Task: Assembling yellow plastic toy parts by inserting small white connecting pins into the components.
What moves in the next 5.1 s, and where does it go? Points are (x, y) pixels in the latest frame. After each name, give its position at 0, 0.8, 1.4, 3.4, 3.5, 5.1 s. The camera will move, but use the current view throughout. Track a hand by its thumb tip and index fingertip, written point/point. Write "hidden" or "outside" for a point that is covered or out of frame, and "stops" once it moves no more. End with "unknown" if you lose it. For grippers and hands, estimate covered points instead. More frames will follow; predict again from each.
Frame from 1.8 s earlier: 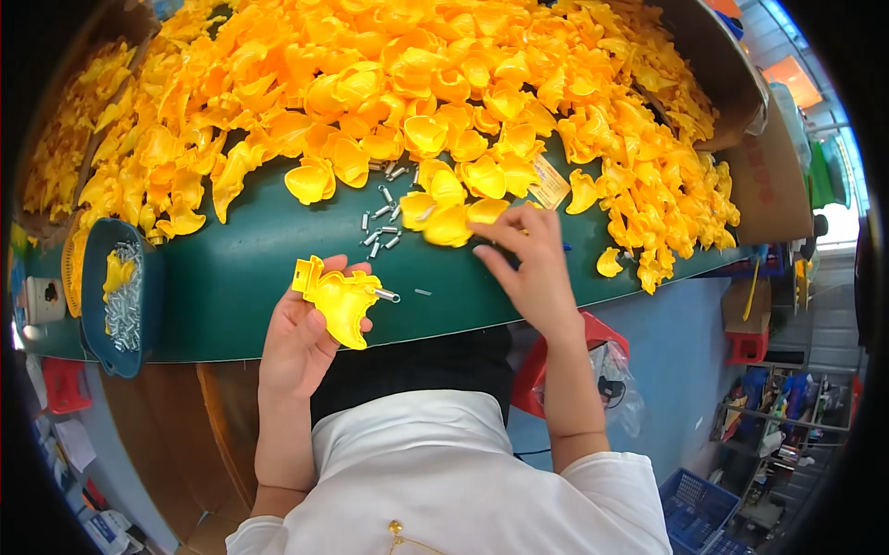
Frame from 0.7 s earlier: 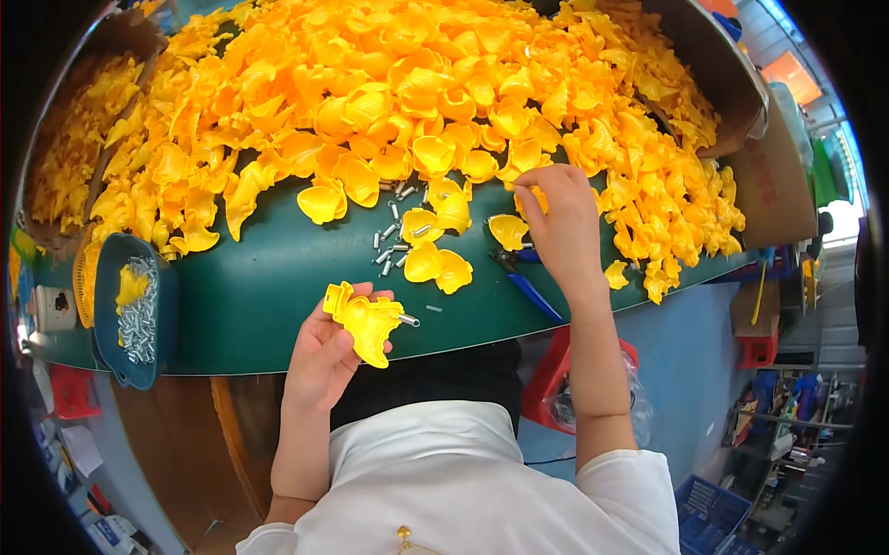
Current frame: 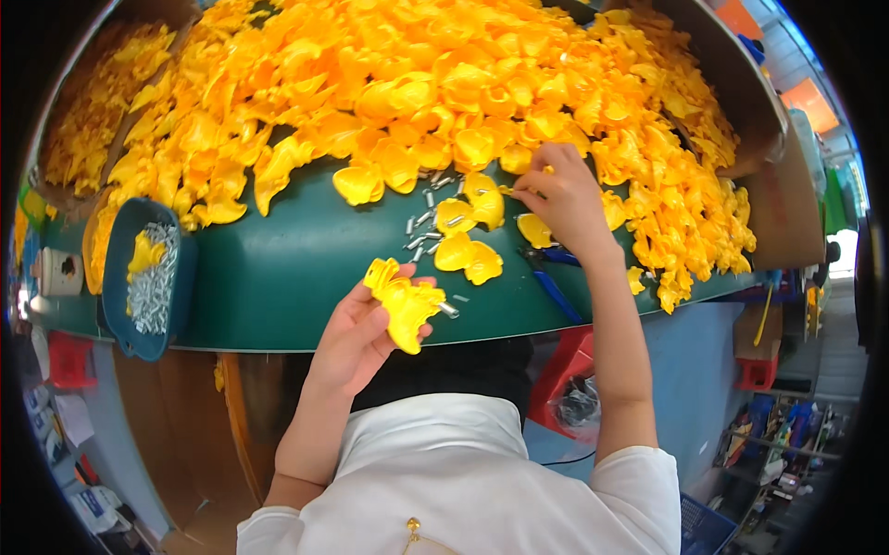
yellow toy half with metal pin: (404, 302) (402, 299) (408, 302) (398, 288) (397, 288) (445, 343)
small yellow connector piece: (508, 191) (434, 290) (441, 296) (402, 268) (401, 268) hidden
left hand: (384, 307)/(404, 264) (424, 329)/(388, 281) (435, 331)/(395, 283) (395, 304)/(400, 263) (394, 304)/(401, 264) (406, 323)/(461, 306)
right hand: (527, 197)/(527, 188) (453, 303)/(451, 292) (455, 307)/(455, 298) (425, 268)/(417, 253) (425, 267)/(417, 253) (592, 127)/(605, 116)

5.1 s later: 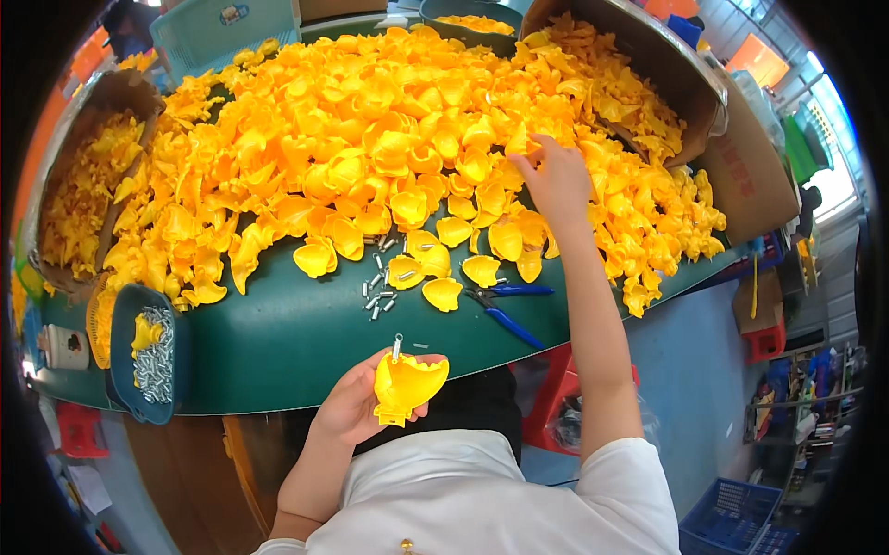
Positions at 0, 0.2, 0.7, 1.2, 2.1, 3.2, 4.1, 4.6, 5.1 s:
yellow toy half with metal pin: (406, 386) (394, 373) (347, 357) (345, 363) (358, 376) (351, 368) (357, 363) (347, 369) (344, 375)
yellow toy body half: hidden hidden (418, 348) (411, 353) (381, 368) (367, 368) (371, 363) (359, 365) (358, 373)
left hand: (365, 373)/(418, 351) (357, 375)/(397, 343) (346, 385)/(338, 314) (348, 390)/(329, 319) (389, 411)/(345, 342) (353, 380)/(352, 332) (332, 368)/(322, 322) (359, 384)/(329, 332) (364, 377)/(314, 334)
right hand: (520, 157)/(531, 142) (525, 143)/(532, 122) (442, 369)/(421, 320) (440, 371)/(403, 331) (383, 404)/(370, 347) (376, 398)/(369, 342) (378, 393)/(367, 339) (380, 388)/(362, 332) (379, 389)/(354, 343)

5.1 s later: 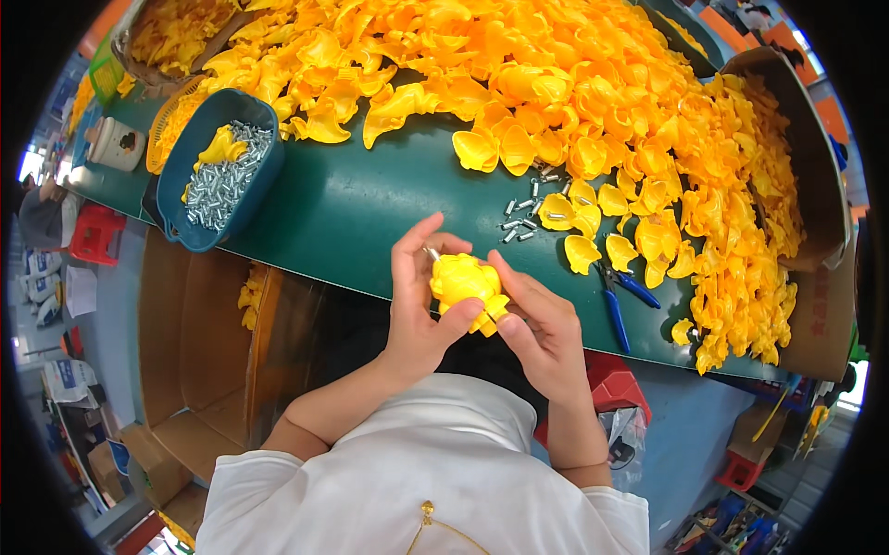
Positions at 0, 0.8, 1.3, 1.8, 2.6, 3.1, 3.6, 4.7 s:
yellow toy half with metal pin: (461, 286) (468, 298) (455, 285) (425, 254) (221, 341) hidden hidden hidden
yellow toy body half: (478, 291) (476, 292) (460, 274) (434, 243) (226, 335) hidden hidden hidden
large teal plastic basin: (681, 36) (681, 36) (681, 36) (681, 36) (681, 36) (681, 36) (679, 31) (536, 103)
left hand: (483, 299)/(448, 227) (475, 346)/(466, 272) (438, 298)/(444, 257) (408, 251)/(425, 244) (188, 335)/(210, 336) (242, 315)/(230, 324) (418, 236)/(403, 257) (401, 168)/(437, 130)
right hand: (492, 320)/(491, 258) (471, 341)/(498, 283) (465, 310)/(493, 272) (422, 284)/(432, 261) (380, 328)/(370, 301) (469, 350)/(451, 328) (691, 57)/(692, 48) (669, 252)/(614, 153)

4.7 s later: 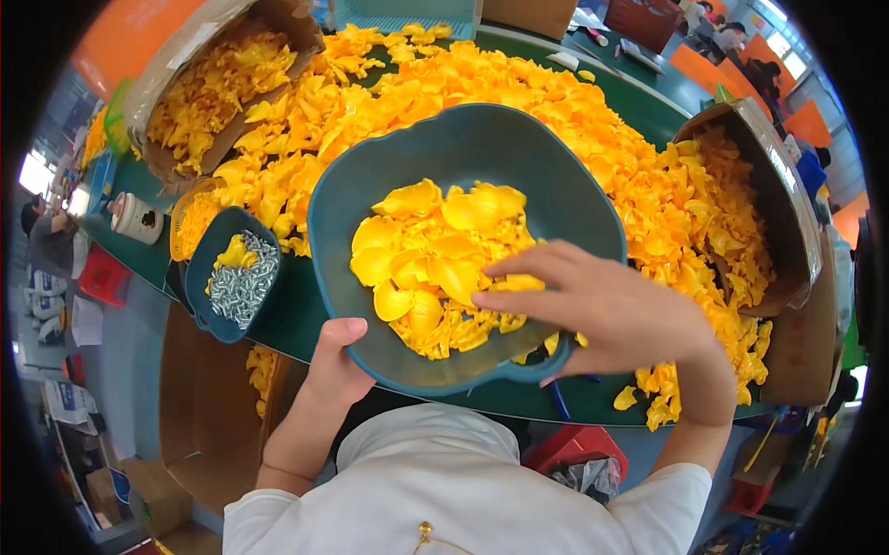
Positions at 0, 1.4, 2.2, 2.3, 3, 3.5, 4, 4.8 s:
large teal plastic basin: (465, 247) (431, 301) (413, 281) (417, 283) (412, 278) (411, 280) (417, 287) (392, 285)
handful of small yellow connectors: hidden hidden hidden hidden (422, 319) (422, 319) (422, 319) (379, 360)
bunch of yellow plastic shells: hidden (423, 321) (423, 321) (422, 317) (409, 245) (419, 237) (424, 227) (424, 227)
left hand: (361, 326)/(391, 276) (337, 374)/(370, 320) (326, 359)/(355, 310) (327, 361)/(357, 311) (324, 356)/(355, 308) (321, 355)/(354, 309) (324, 361)/(360, 311) (306, 348)/(342, 300)
right hand: (548, 369)/(494, 312) (479, 305)/(421, 264) (465, 318)/(429, 262) (444, 326)/(416, 274) (421, 236)/(429, 215) (406, 235)/(402, 220) (445, 344)/(426, 285) (376, 389)/(380, 350)

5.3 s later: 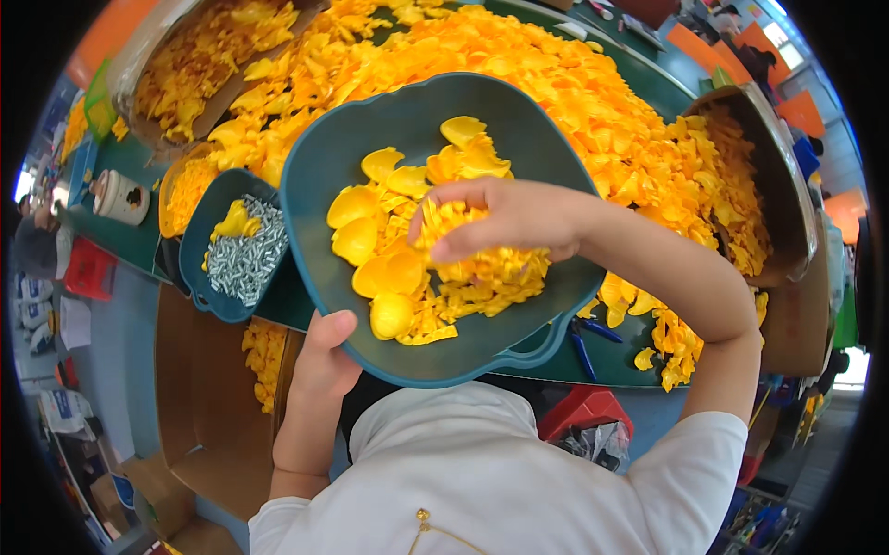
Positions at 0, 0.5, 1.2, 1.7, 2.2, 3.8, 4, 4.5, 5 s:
large teal plastic basin: (442, 229) (383, 208) (359, 202) (343, 182) (357, 192) (414, 237) (412, 237) (415, 233) (381, 230)
handful of small yellow connectors: (456, 230) (648, 187) (589, 253) (449, 246) (431, 242) stops
handful of small yellow connectors: hidden hidden hidden hidden hidden (384, 292) (384, 292) (380, 295) (416, 289)
bunch of yellow plastic shells: (468, 158) (424, 141) (401, 125) (361, 120) (365, 117) (436, 163) (436, 163) hidden hidden
bunch of yellow plastic shells: (389, 282) (320, 251) (302, 262) (300, 234) (305, 237) (433, 264) (439, 259) (430, 166) (430, 166)
left hand: (345, 315)/(372, 265) (242, 303)/(276, 251) (220, 318)/(254, 262) (231, 294)/(268, 235) (233, 287)/(274, 232) (334, 324)/(359, 270) (332, 326)/(358, 271) (324, 323)/(354, 268) (291, 305)/(322, 267)
right hand: (435, 262)/(421, 249) (634, 163)/(599, 152) (569, 265)/(561, 246) (441, 261)/(433, 241) (466, 217)/(447, 201) (447, 277)/(416, 252) (450, 263)/(424, 242) (391, 292)/(375, 263) (414, 335)/(421, 312)

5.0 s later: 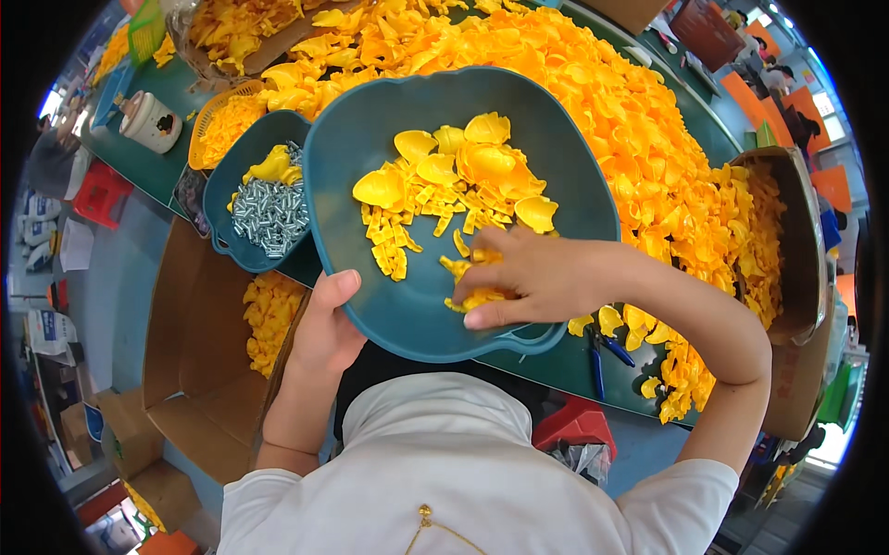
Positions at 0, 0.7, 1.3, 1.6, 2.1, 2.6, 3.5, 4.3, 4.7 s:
large teal plastic basin: (458, 212) (392, 156) (505, 27) (689, 83) (711, 122) stops
handful of small yellow connectors: (479, 279) (670, 116) (468, 212) (477, 201) (476, 209) stops
bunch of yellow plastic shells: (493, 166) (425, 95) (487, 2) hidden hidden hidden hidden hidden hidden
yellow toy body half: hidden hidden hidden hidden hidden hidden (400, 185) (478, 303) (501, 307)
left hand: (352, 271)/(382, 236) (230, 251)/(280, 203) (381, 15)/(429, 28) (661, 40)/(666, 62) (681, 76)/(659, 56) (677, 113)/(666, 93) (410, 167)/(397, 152) (477, 323)/(488, 280) (505, 325)/(508, 285)
right hand: (473, 325)/(473, 303) (652, 76)/(623, 75) (474, 234)/(476, 218) (486, 238)/(485, 219) (492, 247)/(492, 233) (501, 248)/(503, 236) (532, 263)/(533, 255) (581, 297)/(581, 288) (551, 293)/(552, 285)

